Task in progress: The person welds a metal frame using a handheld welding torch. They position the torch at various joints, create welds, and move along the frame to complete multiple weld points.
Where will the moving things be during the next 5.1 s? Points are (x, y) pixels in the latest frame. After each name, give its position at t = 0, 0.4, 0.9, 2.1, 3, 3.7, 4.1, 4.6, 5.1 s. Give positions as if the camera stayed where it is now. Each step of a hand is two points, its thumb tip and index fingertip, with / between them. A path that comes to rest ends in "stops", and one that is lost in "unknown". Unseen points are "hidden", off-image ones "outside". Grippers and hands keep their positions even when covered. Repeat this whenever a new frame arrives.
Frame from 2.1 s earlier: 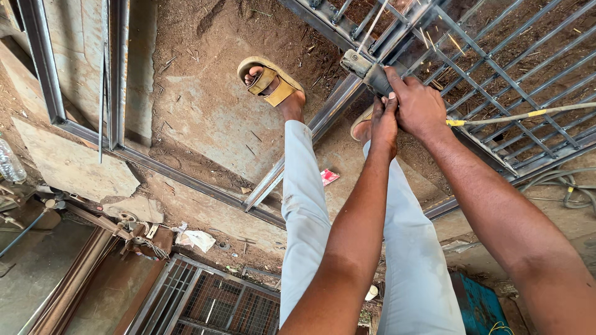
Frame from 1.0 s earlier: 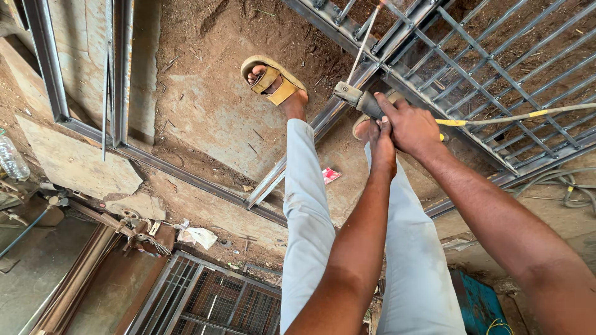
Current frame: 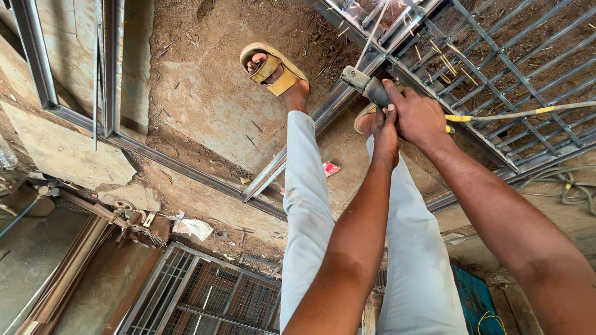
black welding electrode holder with rod: (374, 89) (374, 88) (372, 88) (388, 73) (448, 25) (454, 21) (461, 18) stops
left hand: (391, 103)/(387, 100) (390, 103)/(384, 99) (388, 103)/(383, 97) (385, 102)/(382, 88) (423, 68)/(417, 37) (431, 62)/(420, 34) (440, 56)/(427, 25) stops
right hand: (392, 111)/(386, 81) (392, 111)/(387, 79) (389, 110)/(385, 79) (391, 97)/(406, 66) (420, 44)/(453, 8) (424, 36)/(453, 1) (431, 34)/(453, 7) (429, 32)/(452, 6) (431, 34)/(452, 12)

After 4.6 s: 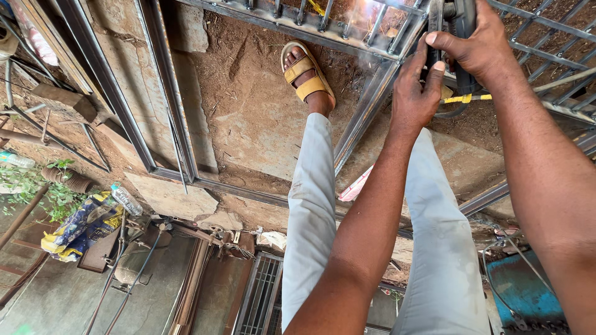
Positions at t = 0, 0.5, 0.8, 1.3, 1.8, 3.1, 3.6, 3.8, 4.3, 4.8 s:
black welding electrode holder with rod: (455, 20) (456, 19) (457, 18) (465, 11) (467, 8) (474, 23) (471, 22) (466, 11) (358, 74) (356, 56)
left hand: (444, 63)/(424, 37) (443, 63)/(424, 35) (443, 62)/(424, 35) (445, 57)/(430, 26) (448, 52)/(431, 23) (463, 42)/(443, 9) (462, 43)/(440, 11) (446, 49)/(426, 28) (375, 84)/(361, 78) (377, 69)/(376, 63)
right hand: (428, 40)/(449, 6) (431, 43)/(450, 11) (430, 40)/(449, 7) (435, 32)/outside (437, 24)/outside (450, 2)/outside (448, 4)/outside (436, 23)/outside (374, 85)/(370, 58) (370, 77)/(364, 44)

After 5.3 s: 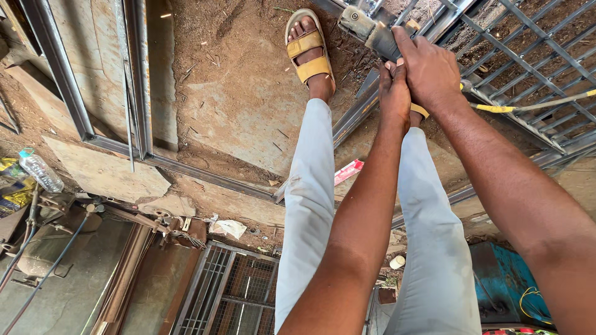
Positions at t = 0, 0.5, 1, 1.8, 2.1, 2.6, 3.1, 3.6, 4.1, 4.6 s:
black welding electrode holder with rod: (381, 40) (381, 39) (380, 38) (380, 36) (372, 54) (372, 63) (373, 61) stops
left hand: (400, 60)/(388, 59) (399, 58)/(387, 59) (398, 58)/(389, 55) (398, 57)/(388, 59) (393, 72)/(385, 61) (390, 80)/(385, 79) stops
right hand: (395, 67)/(398, 28) (397, 63)/(399, 26) (398, 61)/(399, 24) (399, 63)/(399, 23) (391, 76)/(388, 42) (393, 83)/(387, 52) (395, 81)/(387, 51) stops

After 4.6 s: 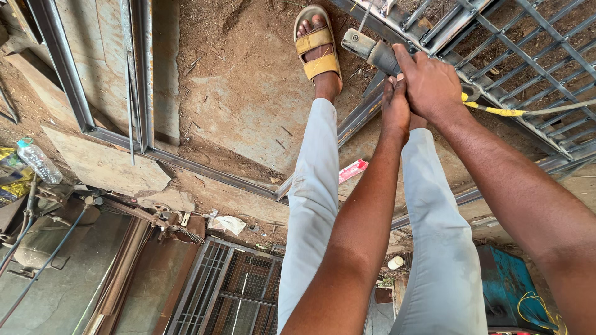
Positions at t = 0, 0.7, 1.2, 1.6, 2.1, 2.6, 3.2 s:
black welding electrode holder with rod: (383, 57) (432, 25) outside outside outside stops
left hand: (400, 77)/(392, 78) (429, 95)/(394, 53) (479, 84)/(445, 22) (481, 73)/(444, 12) (478, 69)/(441, 11) (482, 68)/(442, 11) (479, 70)/(438, 14)
right hand: (404, 80)/(400, 46) (421, 46)/(443, 7) (448, 17)/outside (446, 2)/outside (439, 4)/outside stops

